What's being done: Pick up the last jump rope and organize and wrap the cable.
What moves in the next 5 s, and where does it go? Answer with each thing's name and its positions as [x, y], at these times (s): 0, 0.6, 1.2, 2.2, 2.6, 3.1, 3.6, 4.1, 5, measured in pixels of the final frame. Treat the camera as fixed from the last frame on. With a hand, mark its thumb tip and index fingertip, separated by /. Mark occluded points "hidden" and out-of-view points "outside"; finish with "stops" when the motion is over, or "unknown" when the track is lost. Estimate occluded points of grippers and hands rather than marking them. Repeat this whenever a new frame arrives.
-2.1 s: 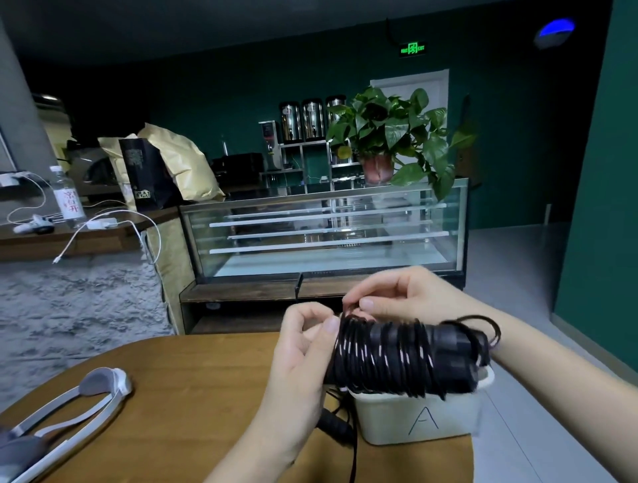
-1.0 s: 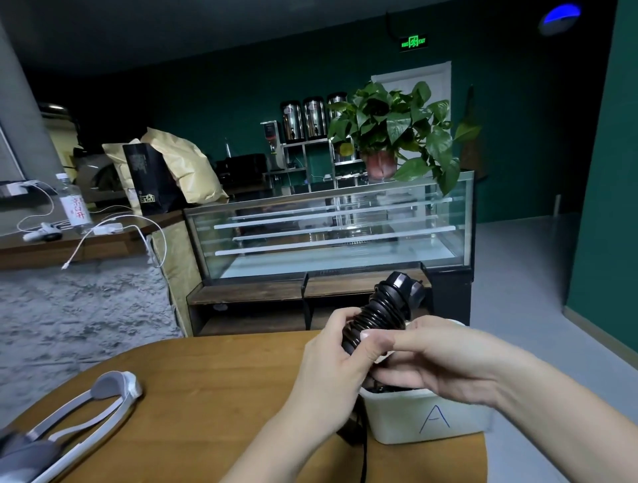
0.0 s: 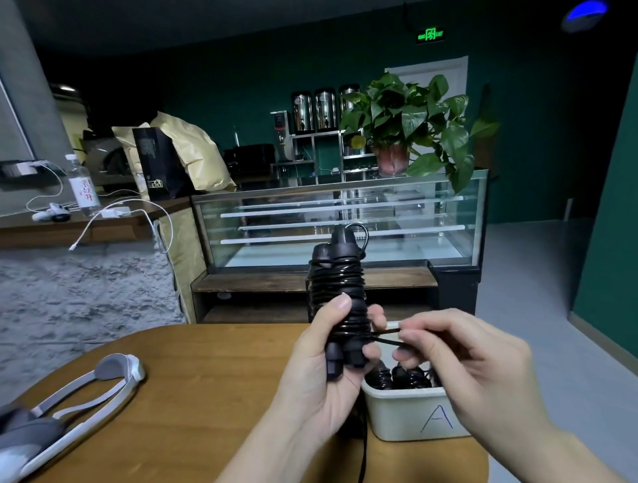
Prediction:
black jump rope with foam handles: [339, 301] [349, 299] [365, 308] [359, 312] [367, 311] [368, 306] [360, 310] [359, 322] [366, 341]
left hand: [357, 295]/[374, 304] [371, 304]/[373, 308] [338, 304]/[385, 326] [331, 300]/[376, 320] [344, 292]/[368, 313] [378, 333]/[368, 319] [368, 332]/[359, 327] [369, 345]/[355, 337] [396, 390]/[374, 351]
right hand: [408, 330]/[401, 336] [394, 327]/[396, 316] [373, 339]/[375, 335] [384, 323]/[386, 319] [376, 321]/[371, 309] [379, 327]/[389, 322] [374, 330]/[372, 332] [376, 326]/[390, 333] [384, 347]/[387, 354]

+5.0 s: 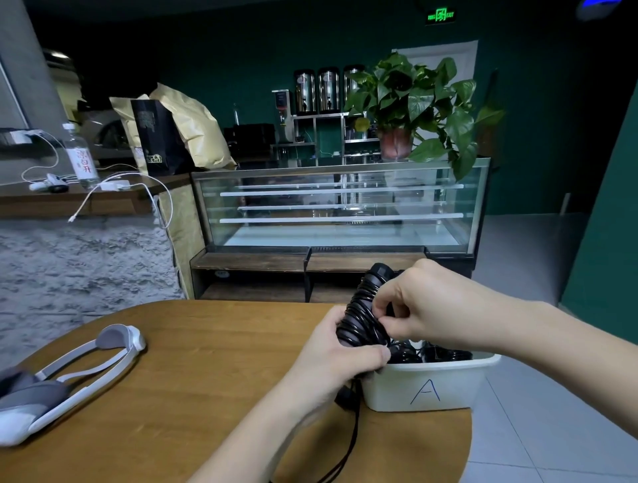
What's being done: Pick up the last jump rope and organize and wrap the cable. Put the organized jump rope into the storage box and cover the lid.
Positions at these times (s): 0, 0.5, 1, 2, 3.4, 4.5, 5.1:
black jump rope with foam handles: [366, 313] [366, 321] [363, 325] [362, 306] [394, 295] [403, 342] [409, 347]
black jump rope with foam handles: [348, 397] [348, 397] [348, 397] [348, 397] [348, 397] [348, 397] [276, 365]
left hand: [392, 357]/[373, 323] [377, 347]/[370, 337] [380, 355]/[372, 334] [345, 300]/[380, 303] [389, 285]/[392, 298] [335, 317]/[340, 308] [304, 388]/[288, 383]
right hand: [383, 318]/[386, 325] [375, 328]/[372, 331] [376, 331]/[385, 342] [387, 298]/[393, 300] [395, 274]/[405, 283] [376, 319]/[401, 323] [323, 392]/[323, 372]

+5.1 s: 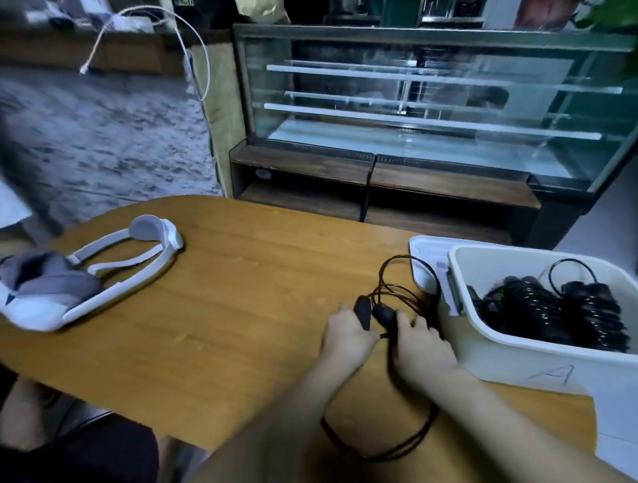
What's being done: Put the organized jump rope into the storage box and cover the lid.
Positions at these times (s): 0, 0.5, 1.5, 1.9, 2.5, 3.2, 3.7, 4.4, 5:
black jump rope with foam handles: [376, 321] [391, 304] outside outside outside [620, 323] outside outside outside
left hand: [374, 331]/[353, 319] [401, 304]/[401, 293] outside outside outside [450, 303]/[589, 244] [625, 356]/outside [545, 258]/outside [524, 300]/outside
right hand: [401, 342]/[399, 316] [398, 304]/[400, 301] outside outside outside outside outside outside unknown

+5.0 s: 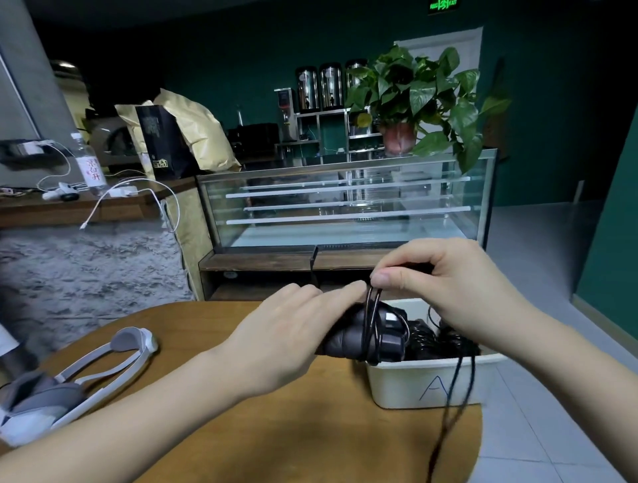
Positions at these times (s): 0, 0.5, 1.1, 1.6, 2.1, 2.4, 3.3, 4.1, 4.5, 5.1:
black jump rope with foam handles: [354, 332] [371, 360] [370, 312] [343, 304] [380, 360] [380, 342] [353, 313] [390, 338] [361, 294] [389, 366]
left hand: [312, 326]/[354, 279] [325, 336]/[376, 318] [335, 321]/[367, 275] [307, 308]/[353, 274] [337, 338]/[378, 318] [345, 329]/[366, 302] [310, 344]/[344, 292] [347, 339]/[373, 305] [342, 322]/[357, 266] [337, 370]/[371, 346]
right hand: [373, 276]/[372, 281] [378, 286]/[387, 312] [370, 326]/[379, 355] [370, 315]/[370, 335] [380, 315]/[375, 312] [385, 306]/[378, 320] [370, 333]/[375, 345] [384, 316]/[378, 320] [355, 361]/[351, 380] [365, 336]/[381, 331]

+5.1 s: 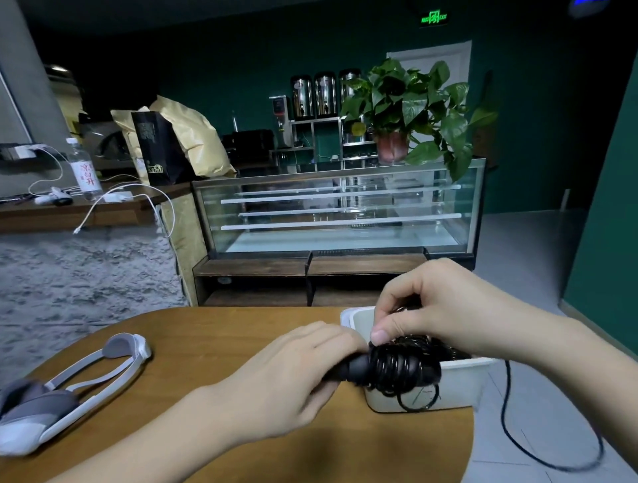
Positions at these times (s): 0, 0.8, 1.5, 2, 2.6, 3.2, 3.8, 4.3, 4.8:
black jump rope with foam handles: [384, 367] [359, 291] [394, 345] [412, 328] [387, 297] [396, 355] [383, 311] [388, 289] [393, 313]
left hand: [333, 372]/[367, 348] [346, 313]/[329, 288] [365, 337]/[363, 306] [366, 324]/[362, 299] [363, 303]/[347, 283] [365, 326]/[371, 311] [345, 291]/[374, 301] [340, 293]/[355, 300] [383, 330]/[387, 308]
right hand: [362, 338]/[377, 333] [364, 355]/[364, 371] [388, 298]/[386, 297] [383, 347]/[395, 348] [366, 360]/[363, 367] [377, 321]/[373, 322] [390, 310]/[387, 321] [357, 300]/[381, 331] [363, 313]/[363, 358]

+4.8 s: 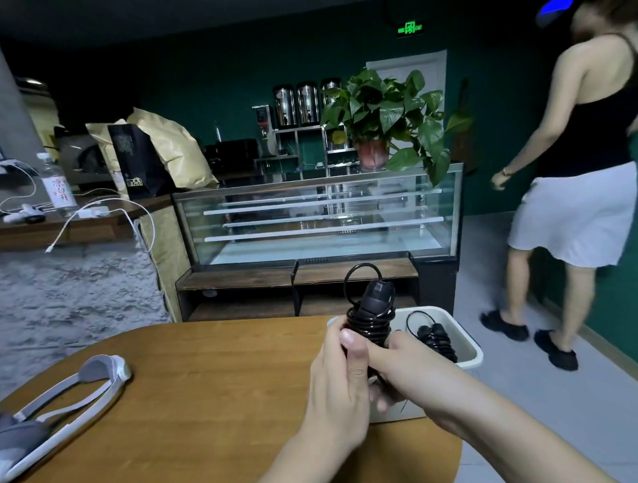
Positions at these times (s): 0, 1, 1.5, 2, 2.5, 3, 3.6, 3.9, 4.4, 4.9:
black jump rope with foam handles: [371, 324] [349, 266] [367, 263] [356, 275] [355, 279] [354, 284] [352, 295] [350, 298] [346, 299] [346, 302]
left hand: [359, 343]/[366, 318] [342, 242]/[374, 273] [364, 240]/[385, 272] [328, 253]/[390, 269] [326, 256]/[393, 271] [329, 260]/[381, 299] [332, 278]/[381, 308] [331, 280]/[370, 308] [325, 277]/[373, 316] [327, 274]/[371, 318]
right hand: [340, 326]/[343, 372] [371, 281]/[378, 242] [393, 281]/[381, 251] [391, 276]/[382, 255] [363, 286]/[363, 278] [356, 284]/[361, 296] [357, 296]/[380, 303] [353, 304]/[376, 293] [354, 295]/[361, 292] [355, 296]/[367, 302]

